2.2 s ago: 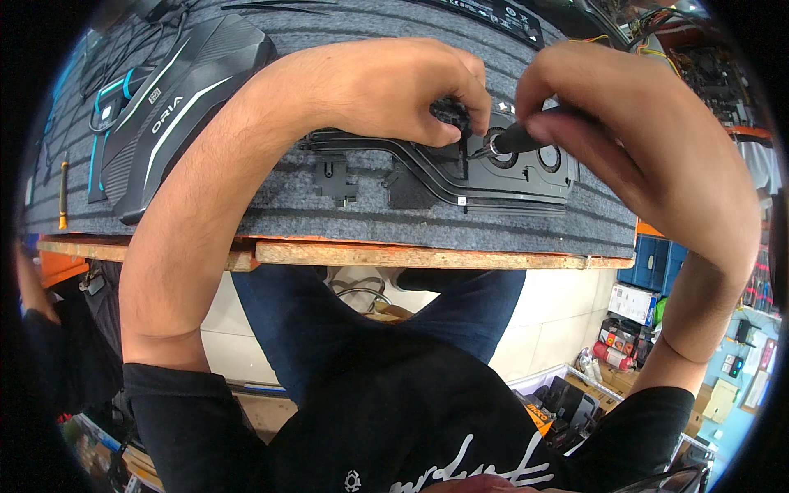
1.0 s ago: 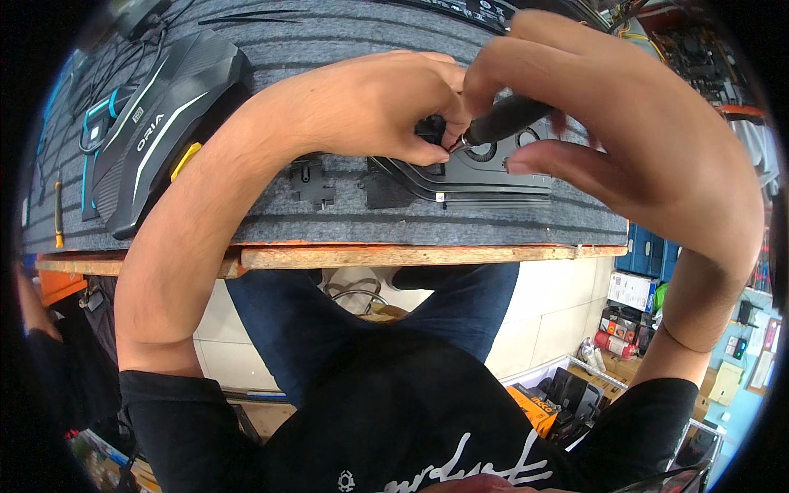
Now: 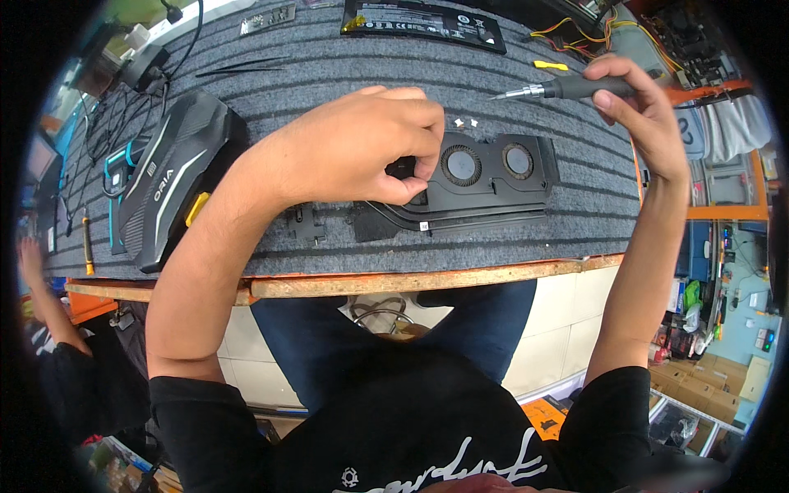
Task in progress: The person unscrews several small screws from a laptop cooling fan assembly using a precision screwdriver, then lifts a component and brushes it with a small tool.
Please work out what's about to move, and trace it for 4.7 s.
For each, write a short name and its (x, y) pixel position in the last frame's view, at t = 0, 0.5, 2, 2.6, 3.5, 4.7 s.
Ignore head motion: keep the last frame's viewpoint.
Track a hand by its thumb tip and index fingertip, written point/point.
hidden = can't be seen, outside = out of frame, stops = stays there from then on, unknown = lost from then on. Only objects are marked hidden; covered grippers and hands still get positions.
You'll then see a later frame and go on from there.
precision screwdriver with dark handle: (570, 88) (549, 98) stops
laptop dual-fan and heatsink assembly: (429, 197) (429, 197) (429, 197) (428, 194) (467, 189) (465, 191)
left hand: (411, 179)/(410, 165) (259, 9)/(254, 3) (391, 104)/(395, 80) (386, 121)/(384, 94) (441, 232)/(484, 136) (440, 234)/(485, 138)
right hand: (595, 103)/(586, 76) (570, 101)/(562, 91) (508, 236)/(506, 134) (514, 229)/(511, 132) (521, 205)/(523, 125) (544, 153)/(528, 140)

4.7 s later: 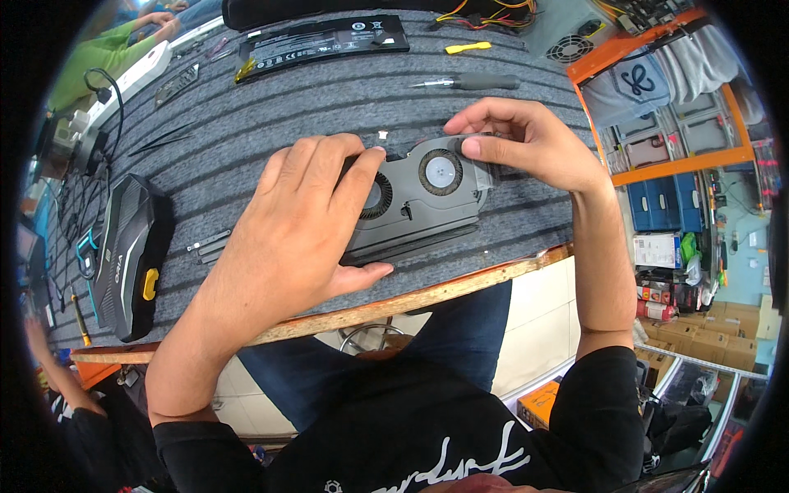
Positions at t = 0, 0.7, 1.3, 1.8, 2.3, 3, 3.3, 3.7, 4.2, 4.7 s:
laptop dual-fan and heatsink assembly: (376, 216) (376, 218) (375, 216) (376, 217) (349, 225) (343, 231) (349, 233) (327, 171) (367, 198) (365, 200)
right hand: (467, 148)/(450, 136) (445, 166)/(441, 139) (457, 168)/(444, 136) (461, 175)/(457, 137) (463, 173)/(453, 140) (490, 172)/(487, 144) (496, 169)/(492, 144) (507, 167)/(517, 138) (477, 231)/(478, 194) (474, 236)/(472, 183)

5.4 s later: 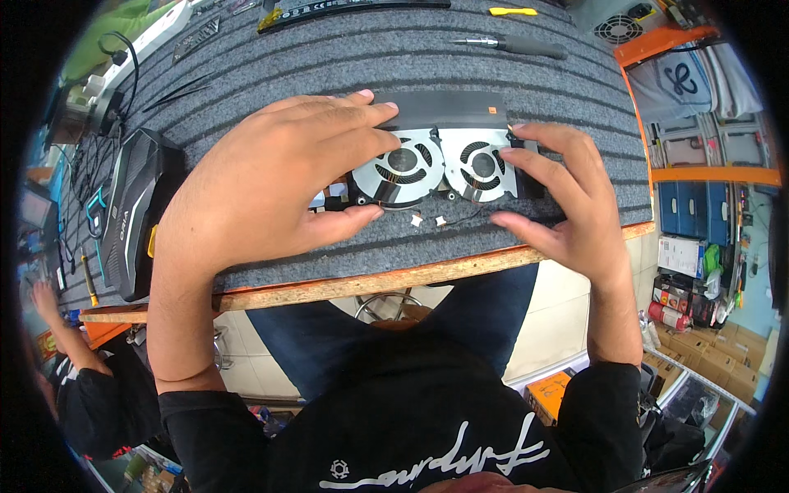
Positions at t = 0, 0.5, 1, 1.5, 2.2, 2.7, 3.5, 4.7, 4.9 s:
laptop dual-fan and heatsink assembly: (401, 158) (404, 154) (418, 111) (419, 97) (414, 106) (422, 102) (409, 154) (469, 171) (466, 168)
left hand: (349, 204)/(383, 143) (349, 199)/(382, 135) (352, 146)/(385, 93) (343, 119)/(377, 81) (356, 130)/(385, 91) (351, 134)/(385, 94) (336, 201)/(396, 122) (448, 197)/(489, 132) (449, 197)/(491, 130)
right hand: (508, 210)/(510, 157) (523, 204)/(514, 136) (542, 146)/(545, 110) (498, 123)/(529, 94) (496, 115)/(524, 100) (489, 117)/(526, 73) (522, 210)/(528, 128) (523, 209)/(531, 148) (524, 207)/(533, 152)

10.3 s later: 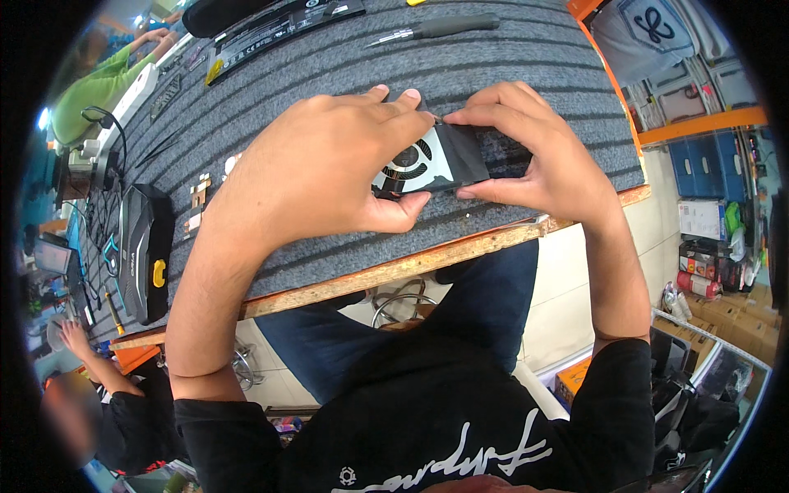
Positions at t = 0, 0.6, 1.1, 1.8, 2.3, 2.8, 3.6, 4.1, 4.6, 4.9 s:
laptop dual-fan and heatsink assembly: (403, 163) (391, 155) (388, 152) (392, 155) stops
left hand: (397, 190)/(419, 117) (420, 195)/(420, 116) (411, 181)/(407, 123) (413, 179)/(412, 119) (414, 180)/(416, 120) stops

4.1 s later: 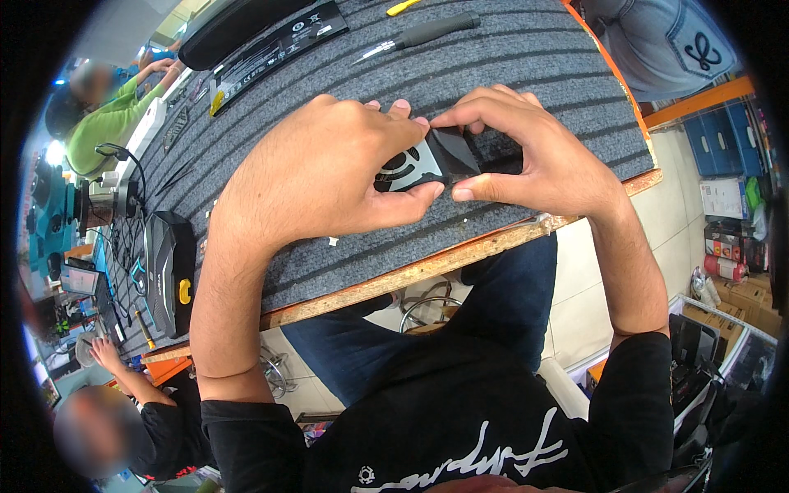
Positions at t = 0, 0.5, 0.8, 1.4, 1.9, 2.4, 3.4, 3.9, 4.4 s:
laptop dual-fan and heatsink assembly: (396, 165) (397, 165) (396, 165) (396, 165) (389, 160) (386, 166) (341, 181) (338, 162) (335, 167)
left hand: (413, 189)/(408, 129) (414, 188)/(408, 131) (415, 185)/(409, 127) (412, 184)/(406, 129) (409, 179)/(398, 133) (409, 190)/(412, 115) (288, 207)/(297, 151) (278, 123)/(291, 111) (270, 123)/(270, 108)
right hand: (453, 204)/(444, 129) (454, 205)/(446, 130) (454, 205)/(444, 130) (455, 204)/(443, 130) (455, 204)/(444, 133) (461, 201)/(444, 128) (416, 95)/(410, 83) (408, 59)/(393, 52) (441, 36)/(433, 30)

